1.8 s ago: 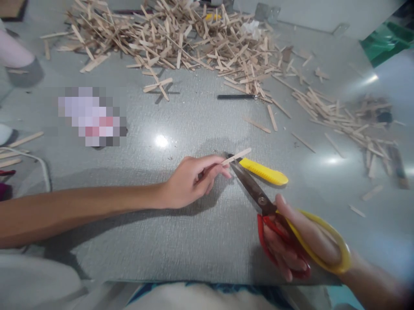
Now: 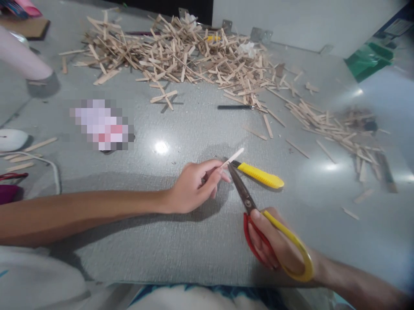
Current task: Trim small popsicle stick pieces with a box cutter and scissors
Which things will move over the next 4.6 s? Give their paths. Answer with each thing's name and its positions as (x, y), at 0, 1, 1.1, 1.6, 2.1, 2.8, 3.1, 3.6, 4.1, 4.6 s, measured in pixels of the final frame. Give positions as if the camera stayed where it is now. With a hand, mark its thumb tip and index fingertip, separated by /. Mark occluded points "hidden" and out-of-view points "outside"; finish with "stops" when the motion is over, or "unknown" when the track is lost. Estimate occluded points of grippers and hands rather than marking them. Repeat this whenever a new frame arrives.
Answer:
red and yellow scissors: (251, 209) (261, 208) (260, 208) (260, 209) (257, 207) (259, 203) (258, 197) (248, 180) (247, 182) (247, 184)
wooden popsicle stick: (230, 160) (230, 162) (231, 160) (231, 158) (230, 162) (230, 159) (222, 154) (216, 149) (207, 138) (212, 140)
left hand: (224, 170)/(228, 181) (225, 174)/(229, 182) (224, 172)/(229, 181) (224, 171)/(228, 182) (224, 173)/(224, 184) (220, 166)/(221, 174) (219, 159)/(209, 176) (212, 151)/(204, 175) (208, 148)/(205, 167) (210, 149)/(210, 164)
right hand: (247, 207)/(265, 257) (255, 210)/(285, 252) (256, 216)/(279, 243) (250, 212)/(274, 237) (247, 212)/(275, 244) (257, 203)/(275, 239) (252, 197)/(269, 232) (240, 181)/(253, 209) (245, 188)/(250, 210) (247, 189)/(251, 210)

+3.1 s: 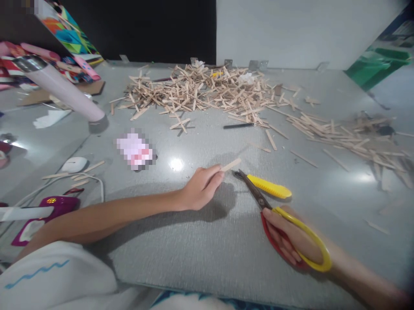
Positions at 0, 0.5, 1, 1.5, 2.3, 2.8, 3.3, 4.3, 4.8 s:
red and yellow scissors: (266, 207) (255, 191) (254, 192) (253, 194) (253, 194) (262, 197) (271, 201) (273, 196) (276, 204)
wooden popsicle stick: (228, 167) (223, 163) (215, 155) (219, 156) (222, 157) (235, 170) (236, 174) (232, 160) (233, 157)
left hand: (226, 172)/(218, 187) (219, 165)/(214, 187) (216, 163)/(214, 180) (218, 163)/(219, 177) (221, 167)/(222, 179) (229, 181)/(229, 193) (232, 186)/(230, 197) (219, 157)/(220, 173) (220, 159)/(225, 174)
right hand: (260, 207)/(281, 244) (246, 191)/(262, 220) (250, 197)/(259, 220) (251, 197)/(260, 220) (249, 192)/(266, 220) unknown

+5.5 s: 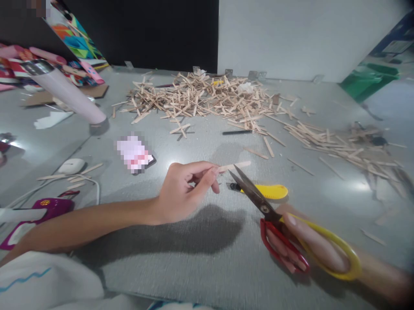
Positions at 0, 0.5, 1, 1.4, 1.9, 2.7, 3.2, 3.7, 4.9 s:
red and yellow scissors: (271, 214) (270, 213) (268, 213) (263, 212) (262, 219) (257, 218) (257, 224) (261, 221) (262, 220)
wooden popsicle stick: (232, 167) (231, 168) (228, 171) (228, 174) (229, 173) (221, 175) stops
left hand: (219, 169)/(222, 186) (221, 172)/(226, 182) (220, 177)/(222, 188) (221, 178)/(218, 192) (219, 173)/(219, 186) (218, 175)/(232, 174) (216, 173)/(228, 183) (219, 177)/(222, 192) (222, 177)/(225, 183)
right hand: (279, 212)/(288, 261) (270, 202)/(292, 258) (270, 200)/(288, 255) (265, 209)/(289, 255) (260, 224)/(280, 259) (253, 220)/(278, 264) (250, 228)/(275, 263) (246, 228)/(281, 245) (248, 227)/(285, 243)

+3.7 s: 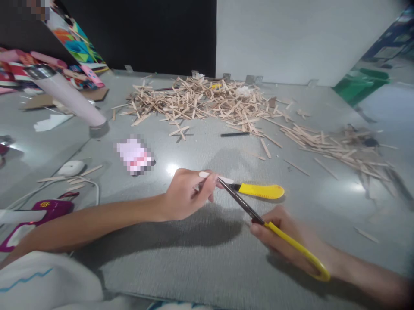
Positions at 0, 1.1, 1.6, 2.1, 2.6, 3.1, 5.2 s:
wooden popsicle stick: (217, 177) (218, 178) (219, 180) (216, 173) (216, 169) (216, 170) (218, 181)
left hand: (217, 177)/(221, 192) (220, 177)/(223, 183) (222, 183)/(217, 182) (224, 173)/(219, 181) (222, 160)/(225, 181) (226, 163)/(228, 185) (221, 180)/(218, 184)

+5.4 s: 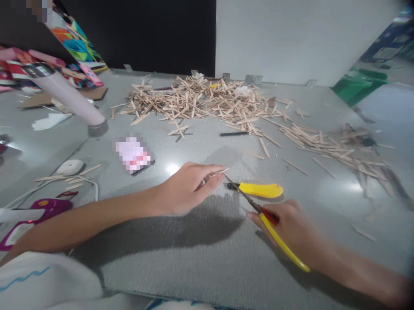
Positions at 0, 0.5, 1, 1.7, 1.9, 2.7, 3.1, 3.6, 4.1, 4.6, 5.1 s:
red and yellow scissors: (259, 210) (257, 203) (257, 205) (256, 205) (261, 208) (261, 211) (261, 215) (261, 210) (267, 202) (266, 205) (262, 210)
wooden popsicle stick: (219, 173) (223, 171) (224, 169) (221, 163) (224, 156) (228, 169) (228, 170) (230, 164) (218, 161) (223, 162) (222, 164)
left hand: (223, 175)/(228, 171) (214, 180)/(225, 170) (214, 176)/(222, 174) (212, 170)/(216, 171) (216, 165)/(216, 173) (216, 171)/(216, 185) (218, 174)/(218, 188) (221, 169)/(224, 175) (215, 166)/(222, 160) (219, 168)/(222, 162) (216, 167)/(217, 164)
right hand: (246, 212)/(271, 234) (248, 208)/(267, 221) (245, 210)/(266, 222) (246, 211)/(267, 222) (252, 217)/(270, 234) (256, 211)/(278, 245) (250, 213)/(277, 249) (261, 205)/(289, 249) (266, 203)/(283, 245) (266, 207)/(282, 249) (266, 216)/(275, 248)

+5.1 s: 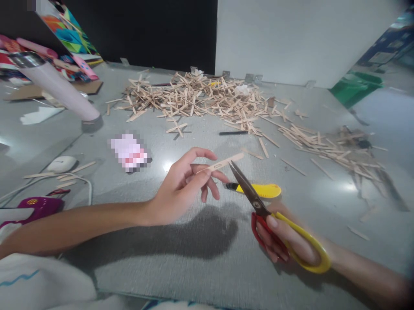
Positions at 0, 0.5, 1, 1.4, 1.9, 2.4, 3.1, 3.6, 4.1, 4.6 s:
red and yellow scissors: (261, 210) (262, 215) (260, 221) (261, 222) (261, 218) (256, 217) (256, 219) (258, 218) (255, 212) (254, 214)
wooden popsicle stick: (222, 164) (231, 167) (227, 165) (224, 166) (225, 169) (223, 168) (223, 169) (224, 167) (223, 163) (225, 167)
left hand: (216, 166)/(216, 163) (224, 182)/(218, 184) (222, 179)/(225, 172) (220, 185)/(224, 175) (217, 185)/(229, 177) (221, 186)/(229, 178) (222, 187)/(228, 178) (219, 183)/(225, 177) (220, 181)/(225, 171) (216, 184)/(226, 179)
right hand: (266, 216)/(273, 248) (268, 223)/(270, 250) (267, 229)/(269, 251) (268, 230)/(276, 262) (263, 213)/(286, 265) (251, 219)/(275, 257) (245, 224)/(264, 245) (249, 223)/(284, 263) (253, 217)/(273, 249) (243, 218)/(273, 252)

